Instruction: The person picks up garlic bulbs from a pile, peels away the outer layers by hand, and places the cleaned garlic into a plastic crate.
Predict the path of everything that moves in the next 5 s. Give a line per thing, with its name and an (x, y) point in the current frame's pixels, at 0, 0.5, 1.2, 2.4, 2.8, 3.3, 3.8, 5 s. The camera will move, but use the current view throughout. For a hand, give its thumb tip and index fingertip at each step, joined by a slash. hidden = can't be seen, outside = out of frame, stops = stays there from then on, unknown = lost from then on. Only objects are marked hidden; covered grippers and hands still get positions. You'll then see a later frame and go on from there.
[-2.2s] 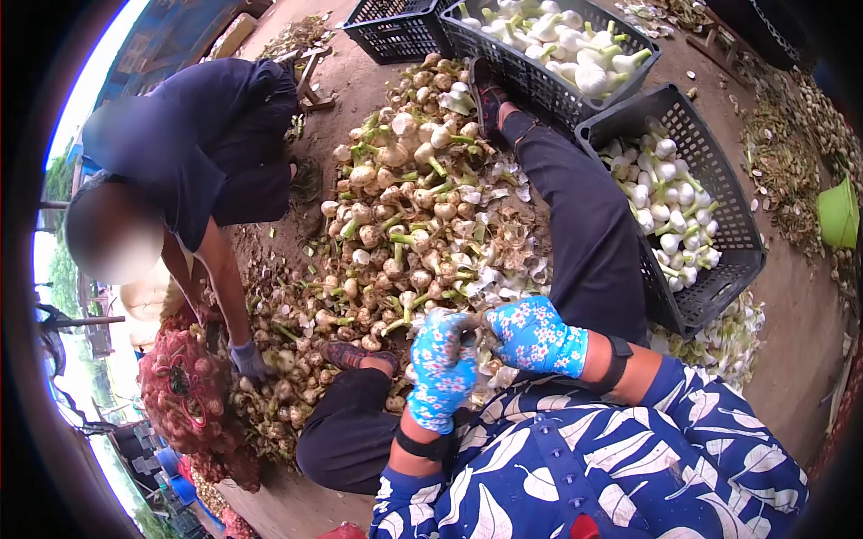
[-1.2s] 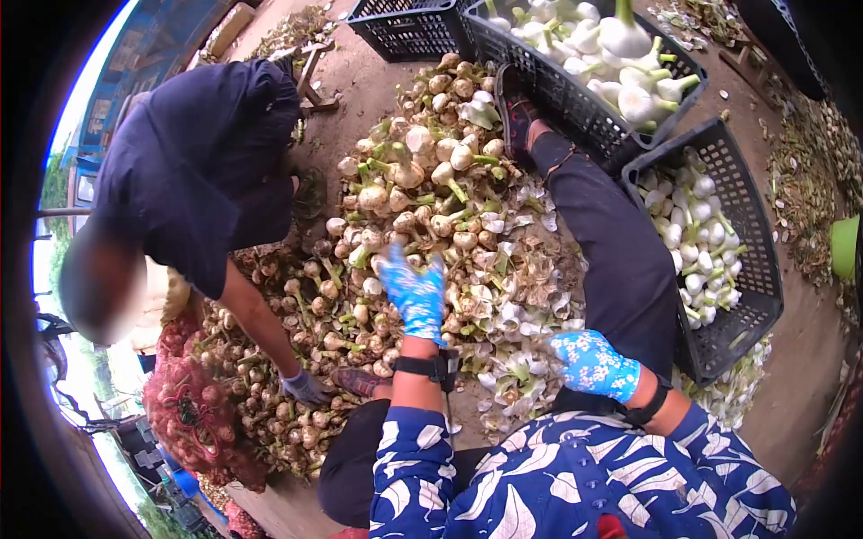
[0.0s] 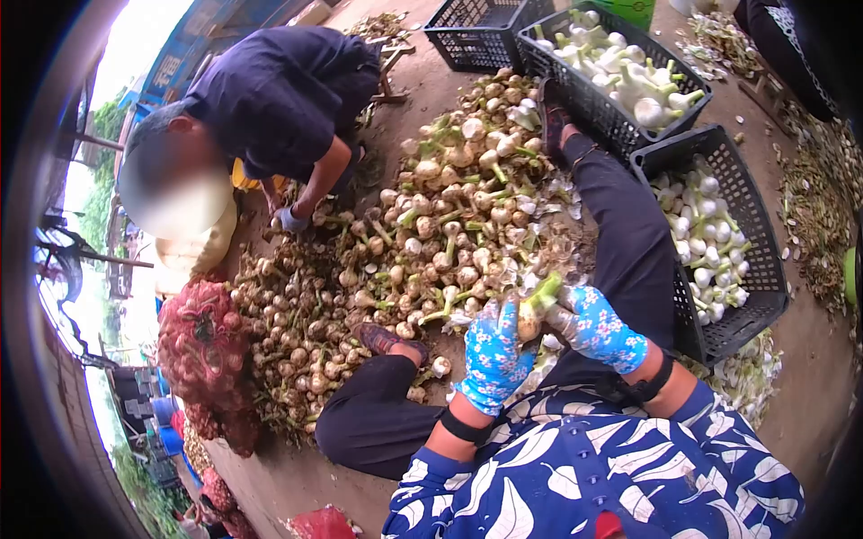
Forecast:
garlic bulb: (530, 315) (531, 301) (512, 307) (499, 301) (516, 308) (579, 92) hidden hidden
garlic bulb: hidden hidden hidden hidden hidden (438, 249) (471, 282) (523, 338)
left hand: (535, 341)/(515, 292) (517, 307)/(510, 294) (477, 291)/(486, 294) (469, 304)/(475, 300) (484, 310)/(488, 308) (452, 255)/(454, 262) (471, 295)/(468, 269) (505, 343)/(494, 328)
right hand: (540, 309)/(538, 300) (547, 328)/(537, 322) (530, 323)/(524, 296) (551, 280)/(550, 267) (565, 277)/(560, 272) (599, 133)/(585, 92) (535, 271)/(521, 266) (543, 359)/(532, 345)

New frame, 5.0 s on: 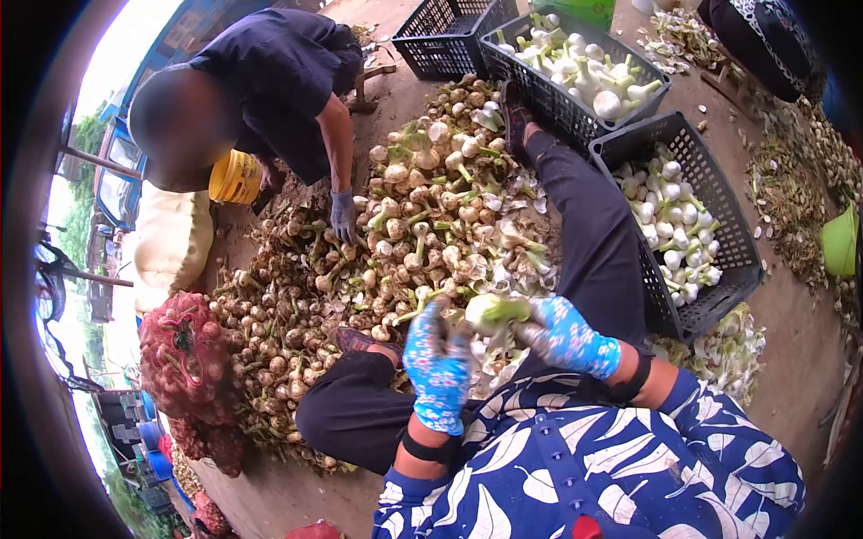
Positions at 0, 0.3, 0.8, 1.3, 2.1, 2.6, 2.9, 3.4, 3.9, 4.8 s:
garlic bulb: (488, 314) (508, 349) (503, 318) (495, 299) (477, 286) (490, 305) (489, 300) (489, 296) (501, 318) (687, 159)
left hand: (471, 320)/(461, 307) (490, 332)/(492, 334) (488, 305)/(485, 302) (479, 293)/(478, 294) (452, 306)/(453, 294) (471, 333)/(483, 321) (468, 329)/(478, 318) (473, 324)/(485, 312) (476, 343)/(493, 336) (554, 252)/(548, 234)
right hand: (510, 332)/(498, 321) (528, 307)/(528, 298) (517, 318)/(511, 303) (501, 321)/(496, 300) (557, 287)/(550, 267) (512, 308)/(516, 293) (510, 305)/(509, 297) (517, 309)/(525, 300) (525, 288)/(527, 277) (553, 286)/(559, 241)

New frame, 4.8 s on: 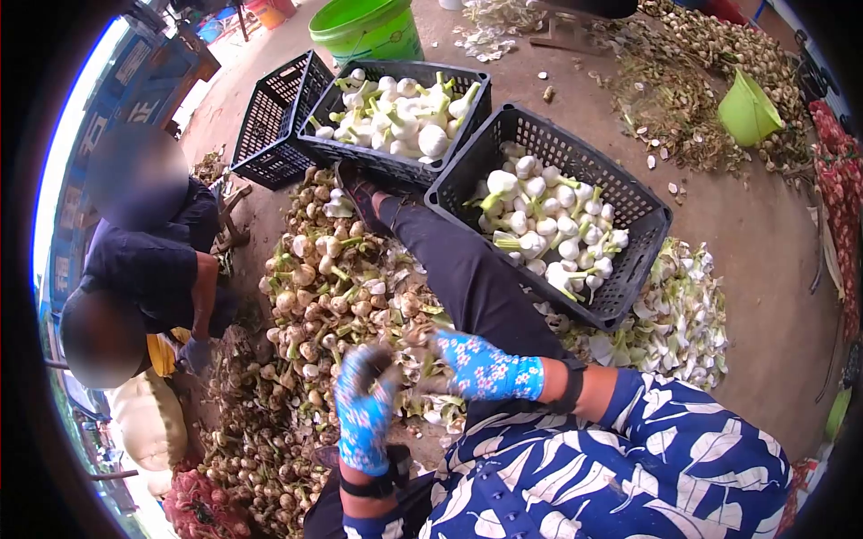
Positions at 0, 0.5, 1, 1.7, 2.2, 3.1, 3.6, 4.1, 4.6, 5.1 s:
garlic bulb: hidden hidden hidden hidden (341, 415) (371, 455) (367, 451) (372, 431) (313, 441) (337, 423)
left hand: (395, 370)/(388, 350) (428, 438)/(418, 420) (381, 422)/(384, 404) (394, 417)/(388, 394) (345, 421)/(346, 403) (387, 467)/(356, 456) (335, 455)/(365, 430) (366, 436)/(361, 427) (296, 451)/(304, 438) (326, 437)/(324, 431)
right hand: (421, 386)/(410, 339) (420, 429)/(390, 386) (368, 420)/(363, 426) (406, 299)/(406, 291) (358, 417)/(329, 403) (372, 445)/(376, 436) (377, 451)/(368, 442) (392, 451)/(389, 446) (401, 438)/(400, 435) (358, 432)/(366, 417)

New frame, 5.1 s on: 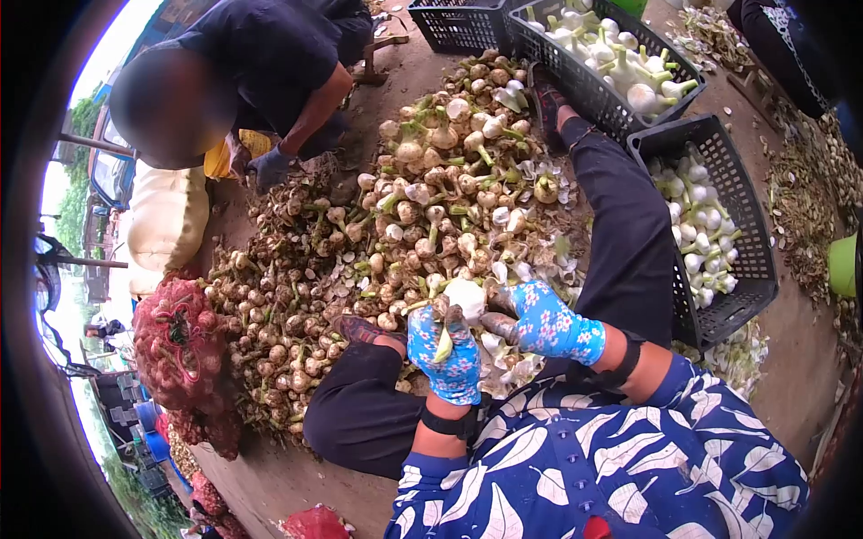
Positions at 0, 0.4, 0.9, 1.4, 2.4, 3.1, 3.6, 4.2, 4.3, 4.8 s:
garlic bulb: hidden hidden hidden hidden (497, 341) (503, 326) (416, 348) (498, 297) (539, 163) hidden
left hand: (448, 309)/(439, 302) (427, 305)/(442, 298) (454, 291)/(471, 294) (469, 277)/(451, 249) (514, 356)/(477, 318) (491, 315)/(487, 316) (354, 346)/(378, 323) (447, 306)/(466, 291) (431, 302)/(449, 281) (430, 293)/(433, 284)
right hand: (483, 321)/(494, 309) (508, 285)/(514, 284) (514, 320)/(492, 294) (536, 139)/(534, 121) (513, 317)/(500, 330) (508, 361)/(510, 357) (568, 365)/(559, 355) (512, 296)/(497, 261) (539, 193)/(535, 157) (496, 236)/(484, 229)

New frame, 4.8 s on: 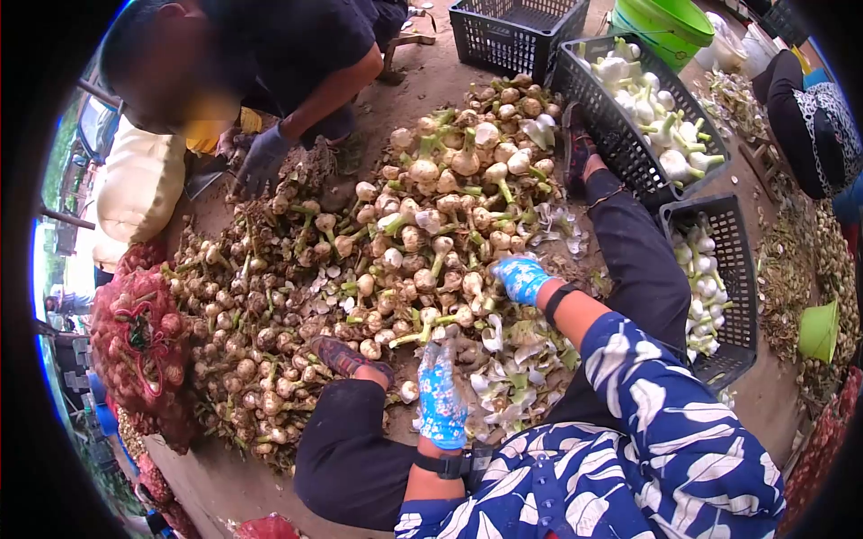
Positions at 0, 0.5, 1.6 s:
garlic bulb: hidden (531, 388) (539, 419)
left hand: (447, 346)/(448, 335) (541, 401)/(498, 365) (521, 396)/(514, 394)
right hand: (512, 284)/(498, 274) (568, 377)/(547, 362) (563, 407)/(563, 396)

